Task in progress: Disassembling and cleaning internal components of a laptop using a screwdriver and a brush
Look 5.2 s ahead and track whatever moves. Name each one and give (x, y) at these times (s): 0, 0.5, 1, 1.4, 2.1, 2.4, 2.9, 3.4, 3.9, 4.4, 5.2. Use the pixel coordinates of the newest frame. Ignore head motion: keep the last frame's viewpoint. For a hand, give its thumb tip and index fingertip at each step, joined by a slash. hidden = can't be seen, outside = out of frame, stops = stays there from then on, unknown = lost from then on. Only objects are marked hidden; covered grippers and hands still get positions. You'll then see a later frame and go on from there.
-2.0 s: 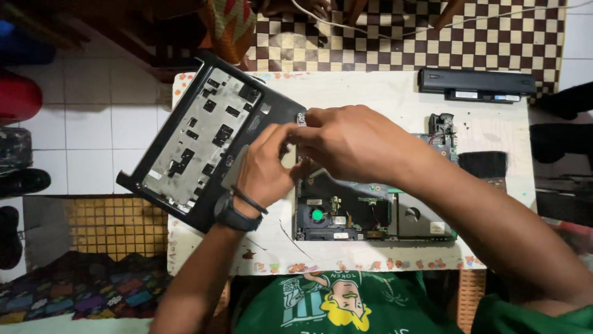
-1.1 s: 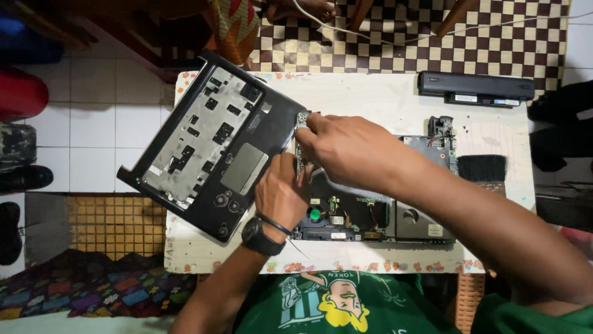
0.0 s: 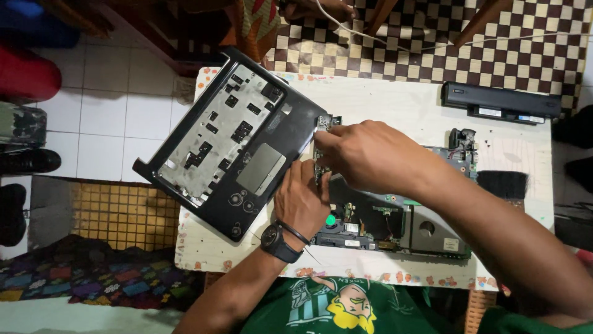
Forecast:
red-handled screwdriver: hidden hidden hidden hidden hidden (479, 149) (500, 194) (513, 223) (521, 220) (495, 212) (483, 209)
left hand: (329, 174)/(314, 166) (329, 174)/(314, 166) (329, 174)/(315, 166) (328, 174)/(314, 165) (329, 174)/(314, 164) (330, 179)/(315, 164) (323, 213)/(315, 186) (321, 217)/(315, 190) (322, 215)/(315, 189) (323, 213)/(315, 189) (325, 217)/(313, 191)
right hand: (326, 162)/(331, 161) (327, 162)/(327, 154) (329, 159)/(331, 152) (338, 158)/(340, 160) (331, 159)/(333, 157) (476, 167)/(479, 135) (545, 205)/(537, 199) (511, 220)/(495, 216) (511, 212)/(501, 208) (480, 204)/(477, 197) (469, 208)/(487, 228)

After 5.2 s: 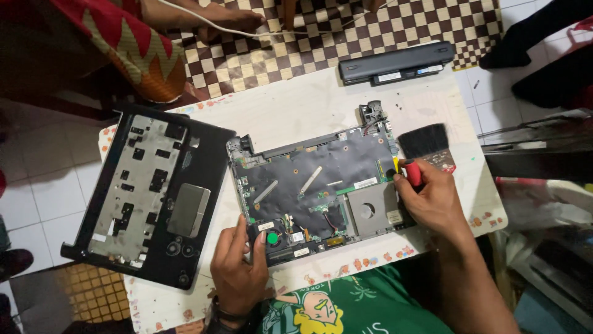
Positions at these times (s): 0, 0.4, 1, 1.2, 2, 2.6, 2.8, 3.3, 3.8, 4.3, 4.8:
red-handled screwdriver: (410, 173) (408, 174) (414, 172) (457, 161) (405, 188) (356, 140) (358, 142) (363, 149) (368, 155) (407, 171) (446, 181)
red paintbrush with black bristles: (439, 167) (439, 167) (439, 167) (439, 167) (380, 183) (285, 180) (295, 207) (278, 181) (291, 196) (317, 210) (354, 222)
left hand: (261, 236)/(242, 214) (264, 236)/(242, 218) (264, 235)/(243, 217) (264, 235)/(242, 217) (287, 271)/(244, 228) (279, 268)/(246, 240) (279, 269)/(246, 242) (275, 269)/(243, 240) (279, 268)/(247, 241) stops
right hand: (398, 176)/(418, 190) (397, 177)/(398, 179) (402, 174)/(400, 163) (446, 158)/(437, 151) (403, 195)/(388, 165) (312, 168)/(299, 157) (314, 192)/(319, 185) (307, 174)/(310, 171) (329, 193)/(304, 169) (368, 201)/(333, 190) (381, 217)/(356, 193)

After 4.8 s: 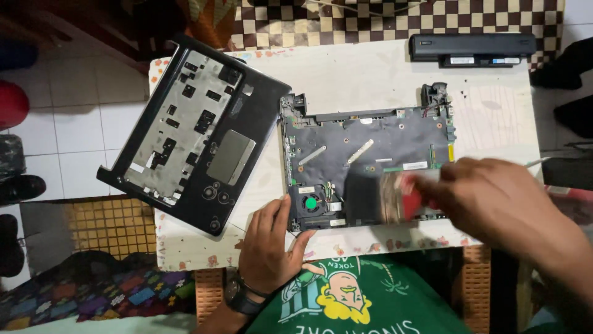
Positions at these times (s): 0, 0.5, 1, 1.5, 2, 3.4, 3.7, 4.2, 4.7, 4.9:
red-handled screwdriver: (524, 167) (478, 195) (527, 195) (495, 196) (477, 143) (469, 160) stops
red paintbrush with black bristles: (406, 196) (447, 177) (502, 165) (480, 173) (485, 168) stops
left hand: (313, 231)/(288, 197) (315, 232)/(287, 196) (331, 202)/(325, 181) (330, 196)/(323, 177) (334, 184)/(326, 186) (321, 179)/(319, 184) stops
right hand: (431, 198)/(406, 170) (469, 195)/(454, 167) (504, 188)/(514, 168) (484, 203)/(494, 184) (468, 155)/(478, 147) (339, 226)/(333, 192) (337, 224)/(331, 190) (332, 226)/(327, 193) stops

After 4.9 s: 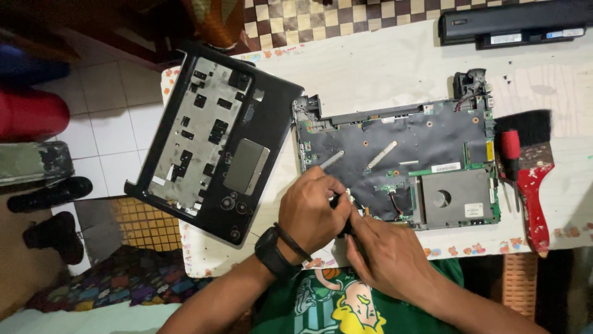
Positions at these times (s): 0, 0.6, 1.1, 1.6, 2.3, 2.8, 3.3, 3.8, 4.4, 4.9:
left hand: (343, 193)/(338, 194) (343, 196)/(341, 197) (335, 195)/(336, 204) (343, 196)/(337, 195) (342, 199)/(339, 196) (348, 211)/(340, 194) (346, 213)/(342, 196) (347, 214)/(342, 197) (348, 210)/(343, 195) (348, 204)/(343, 197)
right hand: (349, 238)/(346, 205) (349, 241)/(344, 205) (347, 242)/(345, 210) (344, 244)/(344, 207) (356, 237)/(352, 198) (369, 207)/(349, 190) (366, 205)/(349, 190) (369, 203)/(355, 185) stops

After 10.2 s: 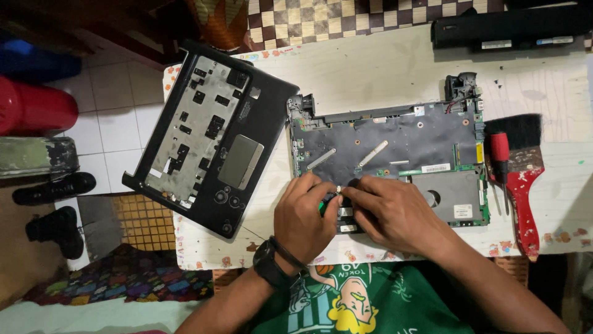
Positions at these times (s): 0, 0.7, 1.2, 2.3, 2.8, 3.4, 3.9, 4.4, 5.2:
left hand: (337, 197)/(334, 191) (340, 202)/(336, 192) (328, 200)/(336, 190) stops
right hand: (355, 207)/(341, 193) (354, 210)/(344, 194) (356, 213)/(344, 195) (360, 219)/(344, 194) (357, 218)/(343, 195) (343, 196)/(346, 190) stops

